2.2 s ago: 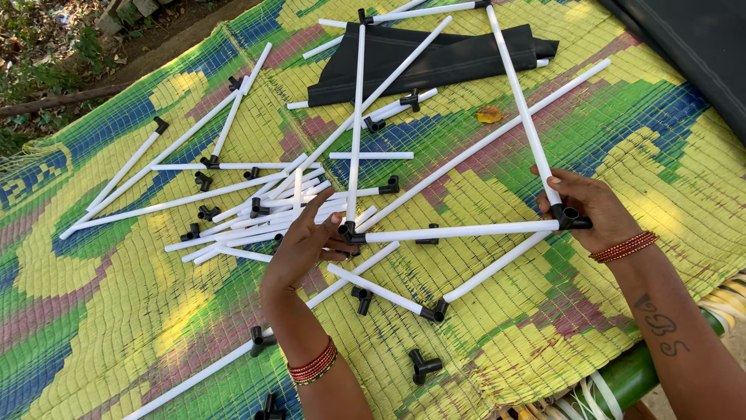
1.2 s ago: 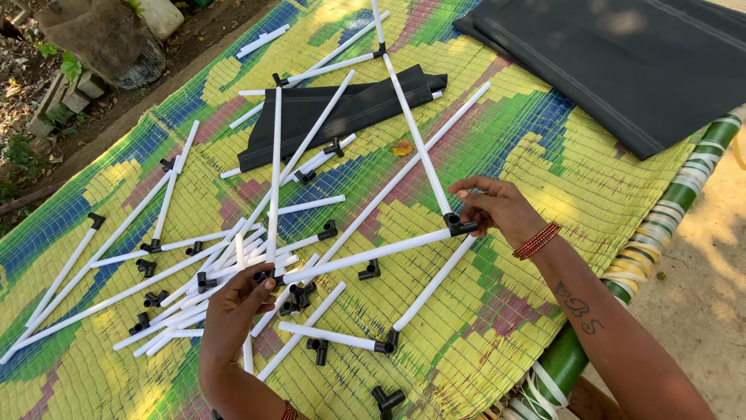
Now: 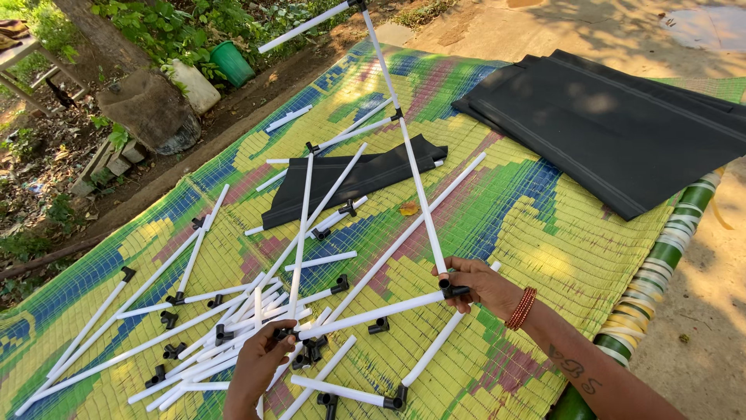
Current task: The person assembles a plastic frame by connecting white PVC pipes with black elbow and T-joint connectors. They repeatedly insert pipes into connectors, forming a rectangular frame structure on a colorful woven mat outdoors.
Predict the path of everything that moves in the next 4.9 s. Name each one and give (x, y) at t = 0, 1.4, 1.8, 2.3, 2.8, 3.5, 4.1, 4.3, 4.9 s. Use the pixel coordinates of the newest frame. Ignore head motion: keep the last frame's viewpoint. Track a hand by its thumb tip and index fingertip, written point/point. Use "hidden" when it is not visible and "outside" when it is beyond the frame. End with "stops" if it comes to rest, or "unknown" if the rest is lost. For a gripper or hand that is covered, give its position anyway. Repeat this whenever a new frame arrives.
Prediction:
white pipe frame with black joints: (421, 196) (449, 75) (408, 127) (444, 119) (437, 123) (435, 119) (445, 113) stops
black plastic corner connector: (452, 289) (475, 280) (418, 267) (459, 251) (444, 243) (440, 236) (452, 231) (447, 232) (445, 237)
left hand: (295, 337)/(296, 325) (415, 303)/(411, 289) (444, 324)/(442, 313) (445, 327)/(441, 313) (443, 326)/(439, 314) (470, 245)/(463, 210) (461, 235)/(472, 226) (467, 234)/(465, 224) (462, 235)/(429, 237)
right hand: (446, 273)/(435, 276) (468, 243)/(451, 221) (414, 236)/(404, 226) (466, 222)/(434, 232) (467, 234)/(430, 253) (444, 254)/(436, 267) (441, 254)/(434, 272) (440, 258)/(432, 275) (444, 253)/(424, 267)

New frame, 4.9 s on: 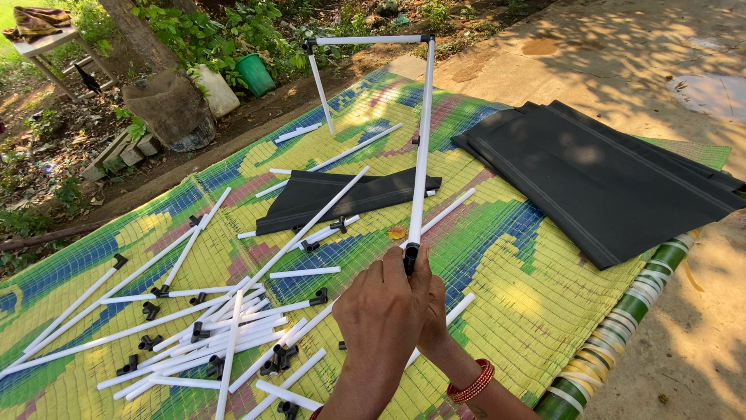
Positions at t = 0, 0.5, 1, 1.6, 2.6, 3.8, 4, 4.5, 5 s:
white pipe frame with black joints: (422, 146) (423, 147) (415, 148) (421, 150) (405, 148) (411, 150) (418, 150) (415, 152) (386, 152)
black plastic corner connector: (410, 257) (411, 259) (397, 257) (411, 253) (395, 262) (402, 252) (401, 254) (393, 260) (386, 267)
left hand: (425, 256)/(397, 255) (431, 261)/(419, 237) (401, 257)/(416, 274) (421, 256)/(430, 252) (439, 260)/(433, 277) (435, 238)/(411, 274) (434, 249)/(411, 278) (429, 233)/(416, 268) (404, 235)/(395, 274)
right hand: (411, 273)/(393, 283) (407, 276)/(397, 297) (403, 278)/(389, 268) (409, 277)/(391, 287) (405, 291)/(396, 262) (410, 296)/(402, 316) (410, 299)/(416, 321) (396, 301)/(384, 315) (389, 312)/(381, 328)

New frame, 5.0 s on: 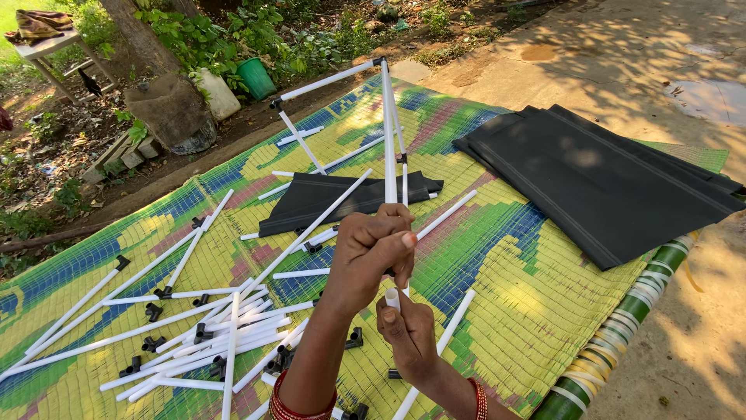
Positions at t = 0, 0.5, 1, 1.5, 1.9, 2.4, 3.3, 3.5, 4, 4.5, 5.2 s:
black plastic corner connector: (390, 264) (383, 270) (381, 278) (394, 273) (385, 276) (388, 278) (390, 274) (402, 272) (404, 281) (406, 285) (329, 289)
left hand: (409, 232)/(400, 271) (389, 273)/(372, 253) (406, 274)/(401, 271) (414, 253)/(410, 274) (403, 254)/(407, 279) (372, 258)/(391, 280) (370, 265)/(396, 239) (378, 265)/(409, 240) (384, 271)/(411, 251) (387, 276)/(409, 263) (300, 284)/(330, 276)
right hand: (392, 309)/(383, 326) (407, 303)/(388, 320) (397, 192)/(373, 223) (376, 175)/(369, 177) (372, 177)/(374, 180) (371, 176)/(375, 185) (417, 308)/(392, 323) (405, 315)/(386, 323) (405, 311)/(388, 324) (402, 316)/(389, 328) (368, 340)/(371, 340)

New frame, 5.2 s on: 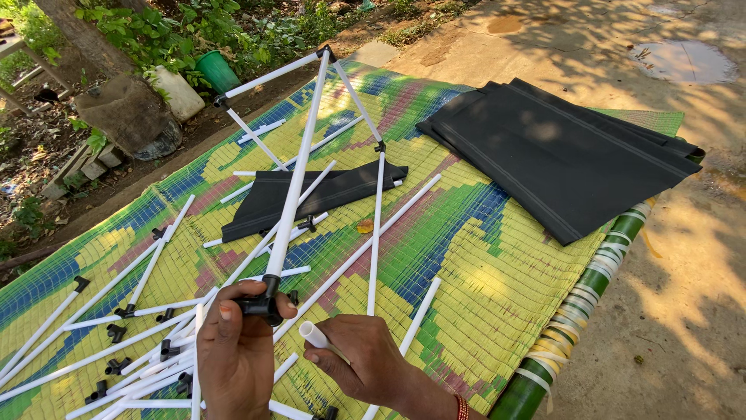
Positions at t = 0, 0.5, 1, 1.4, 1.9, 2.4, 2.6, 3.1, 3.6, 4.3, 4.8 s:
white pipe frame with black joints: (303, 157) (296, 176) (305, 167) (306, 165) (317, 157) (305, 171) (306, 178) (306, 197) (318, 192) (308, 181) (295, 171)
black plastic corner connector: (262, 303) (246, 339) (215, 368) (218, 366) outside outside outside outside outside stops
black plastic corner connector: (249, 366) (249, 366) (249, 366) (249, 366) (249, 366) (249, 366) (249, 365) (250, 363) (250, 361) (246, 333) (275, 285)
left hand: (227, 304)/(266, 289) (273, 308)/(298, 296) (274, 305)/(298, 307) (276, 308)/(291, 307) (288, 360)/(296, 342) (214, 381)/(250, 352) (210, 385)/(226, 355) (213, 385)/(228, 365) (236, 373)/(223, 360) (213, 341)/(230, 328) (240, 295)/(261, 293)
right hand: (306, 353)/(315, 350) (346, 266)/(320, 292) (322, 166)/(304, 175) (324, 166)/(312, 177) (324, 156)/(307, 169) (335, 199)/(301, 219) (339, 227)/(316, 242) (318, 288)/(310, 301) (312, 295)/(313, 315) (327, 291)/(308, 311) (311, 311)/(297, 318)

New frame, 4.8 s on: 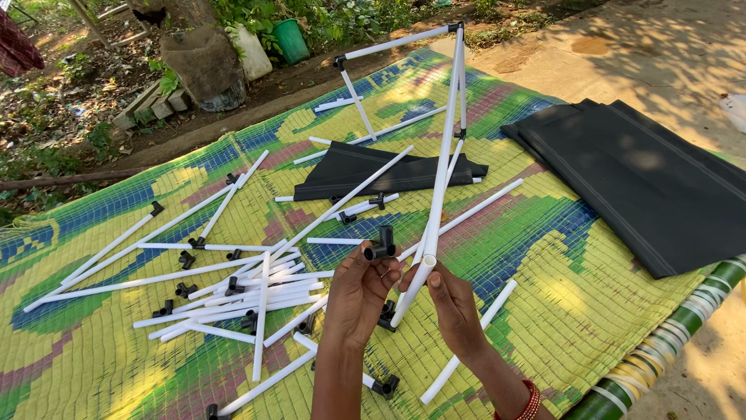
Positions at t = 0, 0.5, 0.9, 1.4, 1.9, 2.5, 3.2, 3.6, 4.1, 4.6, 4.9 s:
black plastic corner connector: (381, 245) (380, 248) (407, 256) (407, 254) (382, 245) (407, 253) (382, 249) (373, 249) (391, 257) (416, 269) (425, 270)
left hand: (363, 244)/(381, 248) (360, 242)/(369, 247) (389, 244)/(392, 261) (398, 249)/(387, 264) (380, 262)/(375, 241) (394, 262)/(400, 243) (395, 266)/(389, 248) (381, 259)/(394, 236) (393, 273)/(425, 245) (410, 272)/(428, 245) (414, 268)/(433, 235)
right hand: (436, 274)/(406, 280) (430, 277)/(405, 286) (424, 282)/(400, 282) (422, 282)/(398, 283) stops

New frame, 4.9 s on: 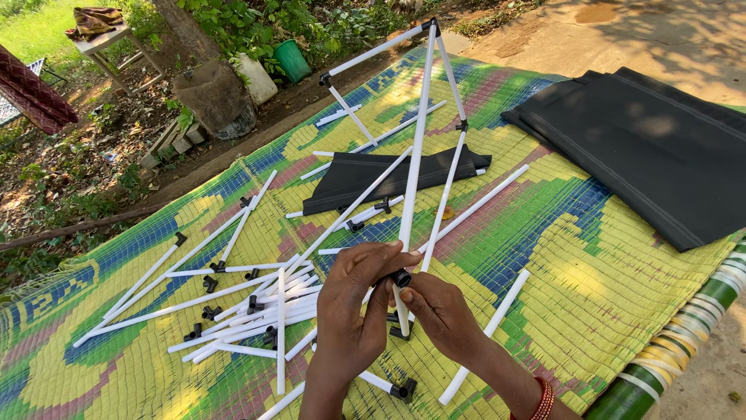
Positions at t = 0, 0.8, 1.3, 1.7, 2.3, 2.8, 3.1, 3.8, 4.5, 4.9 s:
black plastic corner connector: (399, 278) (394, 277) (393, 277) (389, 274) stops
left hand: (390, 276)/(399, 243) (396, 286)/(403, 255) (400, 290)/(404, 258) (400, 291)/(392, 248) (395, 293)/(368, 252) (368, 273)/(372, 232) (367, 267)/(377, 233) (388, 286)/(391, 262) (391, 289)/(386, 266) (379, 283)/(382, 259)
right hand: (409, 291)/(394, 297) (407, 290)/(402, 304) (402, 296)/(399, 306) (401, 296)/(399, 306) (400, 298)/(395, 308) (398, 299)/(388, 309) (399, 300)/(387, 312) (397, 301)/(386, 305) (396, 302)/(387, 303) (396, 305)/(385, 309)

